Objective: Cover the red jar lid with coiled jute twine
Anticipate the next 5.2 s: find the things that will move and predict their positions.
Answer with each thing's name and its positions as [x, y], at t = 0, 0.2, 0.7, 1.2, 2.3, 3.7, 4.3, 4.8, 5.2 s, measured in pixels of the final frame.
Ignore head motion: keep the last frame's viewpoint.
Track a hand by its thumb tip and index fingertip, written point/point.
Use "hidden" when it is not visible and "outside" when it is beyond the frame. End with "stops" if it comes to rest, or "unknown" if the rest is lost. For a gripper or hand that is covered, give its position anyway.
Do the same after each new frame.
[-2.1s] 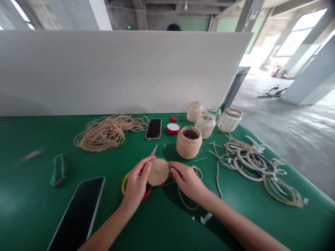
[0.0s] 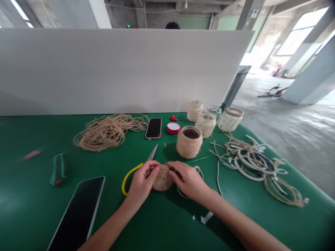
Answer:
twine-covered red jar lid: [162, 178] [162, 176] [161, 170] [164, 173] [163, 172] [161, 173] [162, 173] [162, 172] [161, 168]
long strand of jute twine: [181, 194] [181, 193] [172, 183] [179, 190] [175, 191] [173, 193] [173, 193] [174, 191] [172, 182]
left hand: [159, 168]/[161, 166] [158, 166]/[159, 165] [154, 163]/[154, 161] [156, 165]/[158, 166] [158, 165]/[158, 164] [160, 174]/[161, 166] [159, 173]/[161, 169] [161, 172]/[162, 168] [156, 166]/[156, 163]
right hand: [171, 172]/[165, 167] [172, 171]/[165, 164] [172, 171]/[167, 158] [174, 169]/[166, 161] [172, 170]/[167, 158] [173, 174]/[163, 166] [173, 173]/[165, 171] [172, 173]/[166, 168] [177, 168]/[168, 164]

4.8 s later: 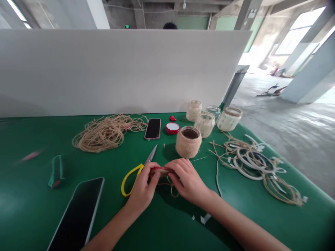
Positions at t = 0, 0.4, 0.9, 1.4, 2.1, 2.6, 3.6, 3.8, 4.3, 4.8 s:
twine-covered red jar lid: [161, 172] [160, 169] [153, 165] [142, 161] [141, 161] [142, 161] [148, 171] [150, 173] [143, 178] [136, 176]
long strand of jute twine: [173, 192] [171, 183] [172, 170] [176, 163] [196, 155] [197, 158] [181, 164] [180, 164] [174, 166] [170, 172]
left hand: [160, 172]/[161, 168] [155, 166]/[155, 163] [145, 161]/[147, 160] [134, 157]/[136, 156] stops
right hand: [171, 173]/[165, 169] [176, 168]/[167, 165] [182, 160]/[177, 156] [187, 157]/[185, 152] [245, 154]/[245, 156] [243, 161]/[245, 165] [198, 168]/[195, 169] [198, 168]/[196, 171] [190, 171]/[188, 174] [176, 174]/[175, 175]

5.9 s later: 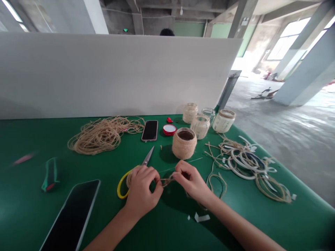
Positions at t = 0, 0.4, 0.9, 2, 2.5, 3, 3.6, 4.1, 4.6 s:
long strand of jute twine: [167, 181] [169, 178] [168, 177] [166, 178] [169, 184] [169, 189] [164, 187] [163, 183] [163, 186]
left hand: [158, 180]/[157, 185] [160, 182]/[159, 185] [160, 180]/[162, 175] [160, 179]/[158, 184] [161, 184]/[166, 186] [163, 186]/[169, 184] [151, 171]/[152, 171] [144, 163]/[142, 181] [140, 164]/[140, 173]
right hand: [175, 175]/[183, 181] [178, 168]/[179, 178] [174, 173]/[175, 174] [172, 181]/[170, 184] [173, 181]/[170, 186] [174, 184]/[170, 189] [181, 186]/[174, 191] [182, 185]/[175, 189] [184, 184]/[177, 187]

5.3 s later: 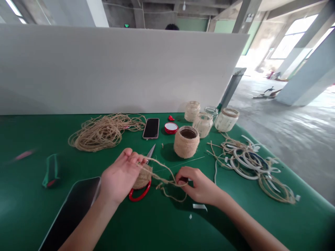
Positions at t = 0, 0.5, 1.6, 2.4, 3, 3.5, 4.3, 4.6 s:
long strand of jute twine: [164, 181] [166, 186] [176, 196] [175, 194] [175, 195] [164, 190] [165, 192] [173, 186]
left hand: [129, 155]/[130, 155] [151, 169]/[156, 160] [173, 186]/[175, 184] [172, 183]/[173, 181] [171, 185]/[170, 187] [141, 153]/[143, 157] [155, 174]/[171, 165] [167, 194]/[188, 183]
right hand: [186, 184]/[179, 187] [185, 183]/[180, 187] [185, 188]/[180, 194] [187, 189]/[183, 194] [186, 191]/[184, 196] [187, 195]/[184, 203] [183, 191]/[176, 194] [178, 188]/[169, 169]

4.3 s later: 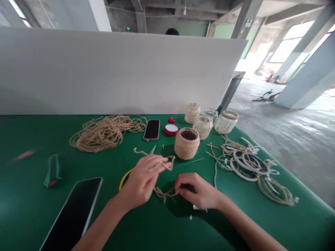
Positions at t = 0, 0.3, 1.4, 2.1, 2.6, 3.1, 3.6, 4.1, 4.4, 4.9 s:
twine-covered red jar lid: [138, 177] [138, 177] [143, 177] [148, 175] [154, 176] [155, 177] [155, 175] [158, 177] [158, 175] [158, 174]
long strand of jute twine: [166, 192] [174, 187] [182, 172] [192, 162] stops
left hand: [157, 175]/[172, 166] [168, 194]/[188, 184] [143, 169]/[144, 168] [149, 172]/[150, 170] [158, 176]/[158, 173] [157, 172]/[156, 172] [151, 166]/[149, 166] [158, 175]/[161, 167] [159, 173]/[163, 173] [152, 167]/[155, 170]
right hand: [183, 192]/[176, 195] [179, 189]/[170, 170] [227, 154]/[220, 152] [159, 167]/[150, 171] [164, 176]/[158, 172] [166, 172]/[163, 173] [166, 175]/[163, 167] [167, 178]/[159, 167] [166, 178]/[158, 168] [168, 175]/[159, 167]

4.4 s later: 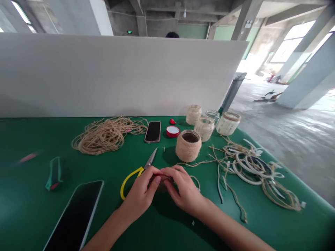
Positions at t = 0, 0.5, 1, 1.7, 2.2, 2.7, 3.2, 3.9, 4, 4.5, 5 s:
twine-covered red jar lid: [160, 180] [160, 179] [160, 177] [160, 175] [160, 176] [158, 175] [162, 182] [160, 179] [160, 178] [156, 173] [158, 172]
left hand: [160, 177]/[165, 177] [154, 171]/[157, 174] [151, 168]/[155, 170] [152, 169]/[156, 170] [153, 168]/[156, 170] [150, 164]/[158, 163] [158, 173]/[162, 171] [157, 170]/[158, 168] [155, 168]/[156, 167] [149, 163]/[150, 163] [149, 163]/[154, 163]
right hand: [168, 181]/[160, 172] [170, 179]/[160, 171] [169, 178]/[162, 170] [173, 173]/[167, 165] [172, 175]/[168, 167] [170, 177]/[165, 164] [170, 180]/[159, 173] [170, 177]/[161, 167] [172, 176]/[161, 166] [174, 177]/[161, 162] [169, 177]/[163, 161]

